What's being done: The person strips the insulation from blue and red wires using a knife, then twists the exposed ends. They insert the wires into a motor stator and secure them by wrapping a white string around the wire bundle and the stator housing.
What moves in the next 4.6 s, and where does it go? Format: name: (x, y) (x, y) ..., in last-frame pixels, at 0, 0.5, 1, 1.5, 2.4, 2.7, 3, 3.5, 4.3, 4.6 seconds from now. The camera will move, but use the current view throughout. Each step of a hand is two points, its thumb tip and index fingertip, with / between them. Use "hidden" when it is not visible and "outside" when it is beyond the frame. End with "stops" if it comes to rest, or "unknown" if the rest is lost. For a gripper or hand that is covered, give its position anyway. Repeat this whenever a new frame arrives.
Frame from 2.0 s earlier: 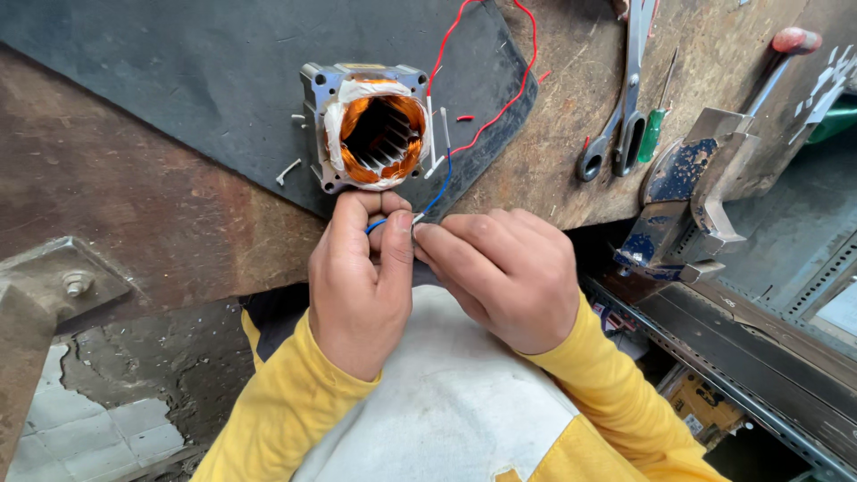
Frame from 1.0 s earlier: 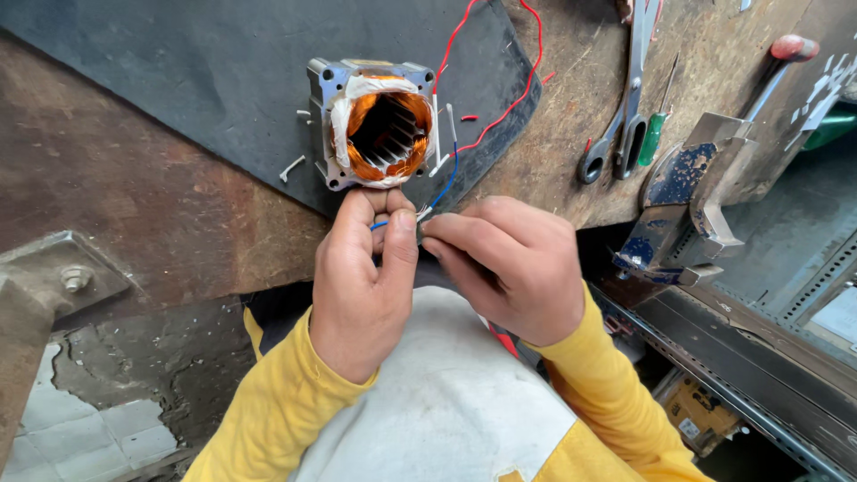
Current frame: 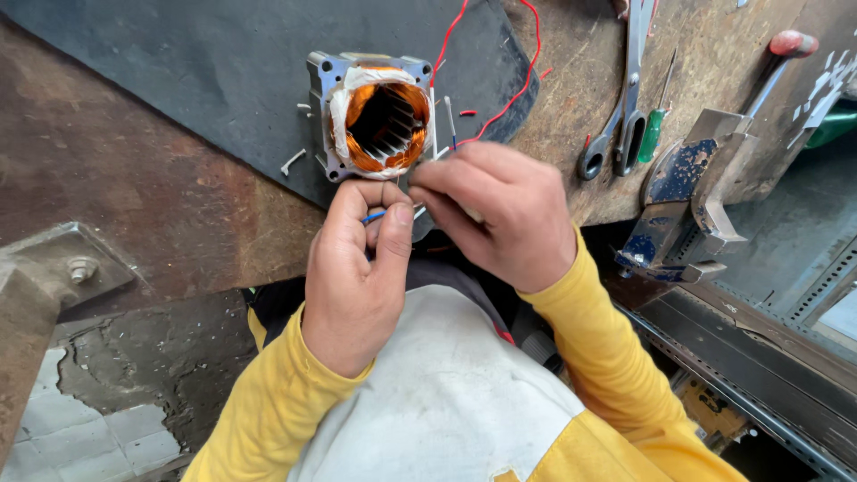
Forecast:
blue wire with white sleeves: (418, 213) (371, 218) (412, 213) (380, 214) (417, 212) (424, 213) (432, 195) (432, 191) (446, 191) (440, 187)
large scissors with dark handles: (632, 88) (632, 88) (632, 88) (632, 88) (632, 88) (632, 88) (632, 88) (632, 88) (561, 283) (506, 270)
right hand: (423, 199)/(423, 180) (418, 222)/(416, 203) (428, 214)/(426, 198) (420, 218)/(421, 205) (430, 208)/(430, 190) (425, 204)/(428, 188) (461, 183)/(463, 172) (607, 148)/(646, 110) (530, 344)/(550, 278) (494, 339)/(500, 266)

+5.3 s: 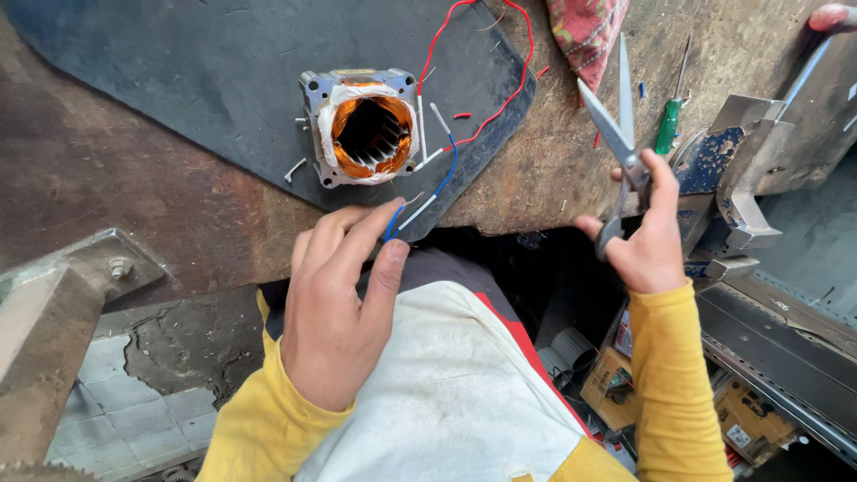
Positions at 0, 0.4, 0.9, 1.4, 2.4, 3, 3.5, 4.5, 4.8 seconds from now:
blue wire with white sleeves: (433, 198) (443, 206) (455, 252) (476, 211) (562, 139) (488, 201) (460, 167) (438, 171) (437, 172)
large scissors with dark handles: (631, 163) (632, 84) stops
left hand: (395, 242)/(387, 196) (379, 238)/(383, 191) (455, 300)/(448, 259) (430, 281)/(433, 245) (467, 242)/(483, 214) (427, 195)/(423, 162) (431, 177)/(427, 159) (412, 181)/(405, 166) (416, 186)/(411, 169)
right hand: (578, 226)/(648, 152) (612, 171)/(624, 136) (469, 236)/(458, 224) (545, 152)/(535, 144) (495, 241)/(478, 183) (509, 202)/(501, 183) (472, 170)/(468, 151) (457, 177)/(456, 157) (451, 177)/(451, 159)

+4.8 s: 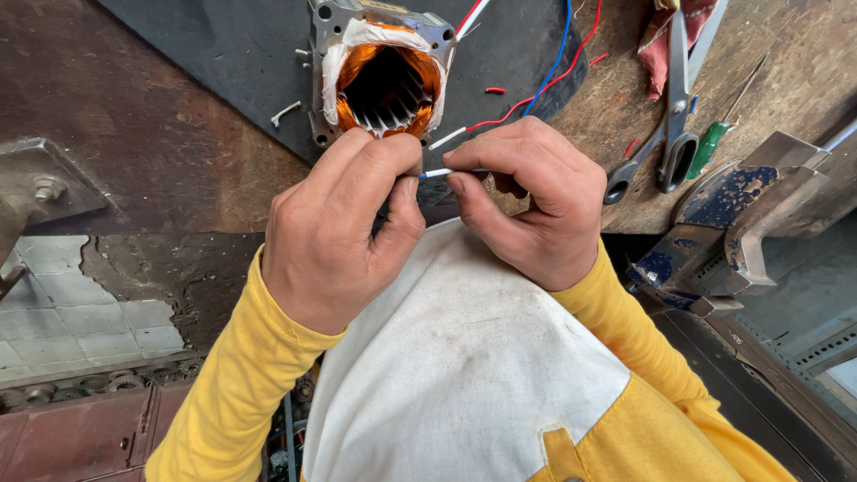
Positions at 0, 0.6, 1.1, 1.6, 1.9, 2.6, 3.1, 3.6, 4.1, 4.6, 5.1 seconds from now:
blue wire with white sleeves: (439, 171) (435, 174) (432, 171) (424, 171) (424, 172) (420, 174) (424, 182) stops
left hand: (411, 180)/(409, 161) (413, 174)/(407, 157) (404, 176)/(397, 147) (396, 175)/(390, 157) (393, 188)/(365, 152) (399, 198)/(404, 168) (398, 191)/(406, 174) (405, 204)/(412, 163) (398, 191)/(413, 174) (409, 207)/(417, 170) (405, 196)/(417, 169)
right hand: (454, 174)/(459, 157) (443, 178)/(451, 163) (439, 180)/(443, 160) (433, 180)/(439, 153) (442, 183)/(444, 155) (439, 184)/(441, 158) (441, 191)/(442, 167) (443, 186)/(441, 165) (438, 190)/(436, 170) (445, 182)/(442, 166) (440, 184)/(435, 164)

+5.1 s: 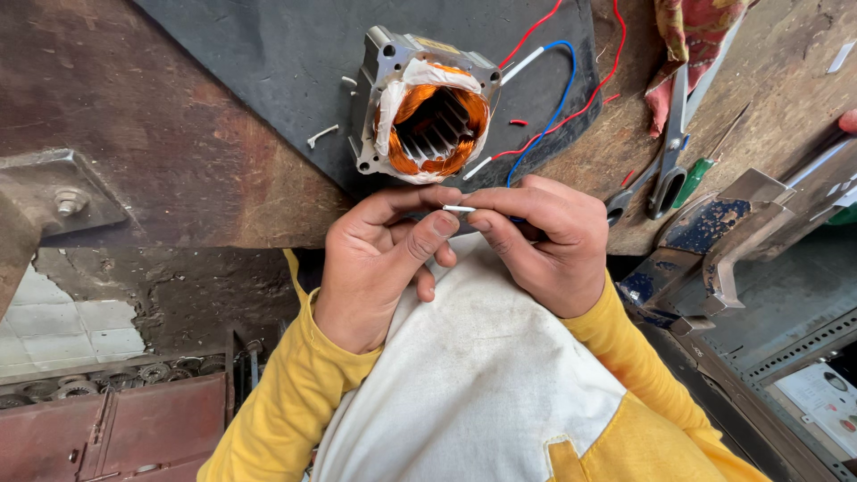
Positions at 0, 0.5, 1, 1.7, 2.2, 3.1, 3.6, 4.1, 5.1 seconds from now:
blue wire with white sleeves: (461, 209) (555, 146) (517, 317) (526, 276) (521, 250) (520, 245) (527, 240) (527, 211) (528, 140)
red wire with white sleeves: (623, 32) (623, 32) (636, 6) (501, 26) (486, 69) (513, 173) (501, 174) (496, 158) (495, 56)
left hand: (441, 225)/(449, 197) (431, 226)/(408, 185) (415, 246)/(457, 226) (448, 238)/(466, 238) (450, 237)/(433, 253) (413, 254)/(418, 267) (405, 230)/(409, 226) (410, 198)/(406, 199) (418, 205)/(422, 212)
right hand: (474, 214)/(472, 196) (476, 219)/(481, 196) (523, 212)/(530, 190) (528, 130)/(540, 126) (480, 196)/(473, 183) (467, 203)/(454, 209) (460, 204)/(464, 206) (462, 192)/(465, 190) (484, 154)/(493, 148)

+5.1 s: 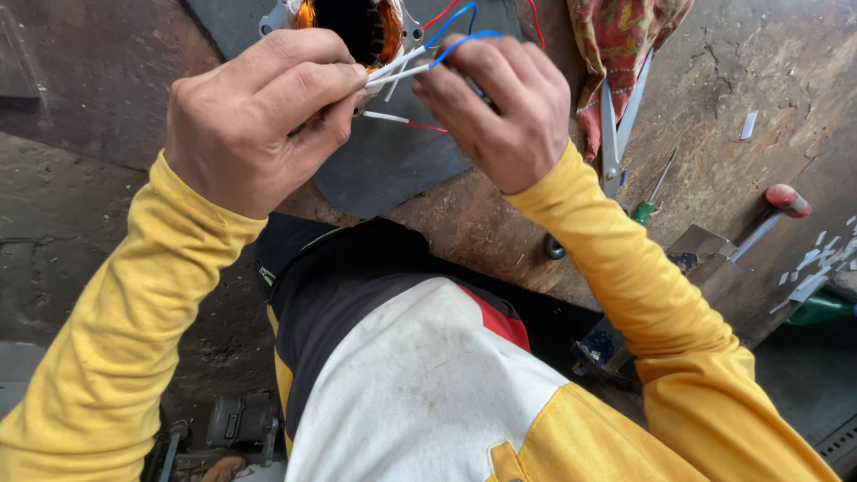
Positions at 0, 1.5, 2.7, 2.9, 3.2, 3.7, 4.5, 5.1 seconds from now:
blue wire with white sleeves: (455, 43) (449, 9) (425, 4) outside outside outside outside (366, 6)
red wire with white sleeves: (439, 16) (444, 129) (444, 156) (444, 153) (463, 65) outside outside outside
left hand: (351, 88)/(349, 75) (343, 90)/(331, 83) (341, 88)/(328, 70) (340, 92)/(334, 65) (336, 70)/(331, 51) (338, 81)/(325, 65) (282, 76)/(267, 19) (330, 430)/(348, 401)
right hand: (426, 89)/(430, 67) (431, 72)/(410, 64) (415, 71)/(382, 60) (404, 68)/(377, 53) (373, 117)/(396, 85) (393, 90)/(375, 65) unknown

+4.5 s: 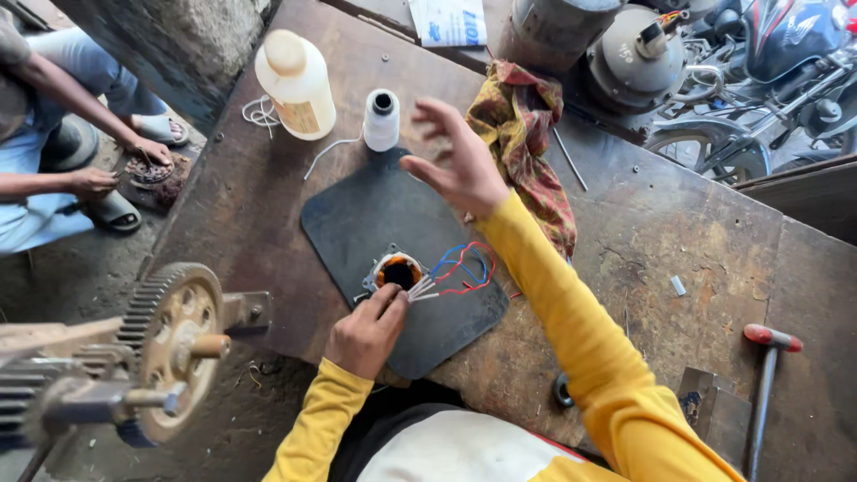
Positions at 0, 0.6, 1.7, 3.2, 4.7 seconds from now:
blue wire with white sleeves: (462, 265) (430, 279) stops
red wire with white sleeves: (482, 257) (494, 271) stops
large scissors with dark handles: (564, 382) (564, 382) (564, 382) (564, 382) (605, 363)
spool of white string: (382, 120) (553, 324) outside (615, 372) (615, 372)
left hand: (403, 308)/(403, 289) (445, 417)/(450, 420) outside (568, 348)/(557, 339) (590, 346)/(593, 333)
right hand: (402, 186)/(413, 133) (532, 376)/(523, 314) outside (613, 398)/(664, 367) (653, 424)/(583, 388)

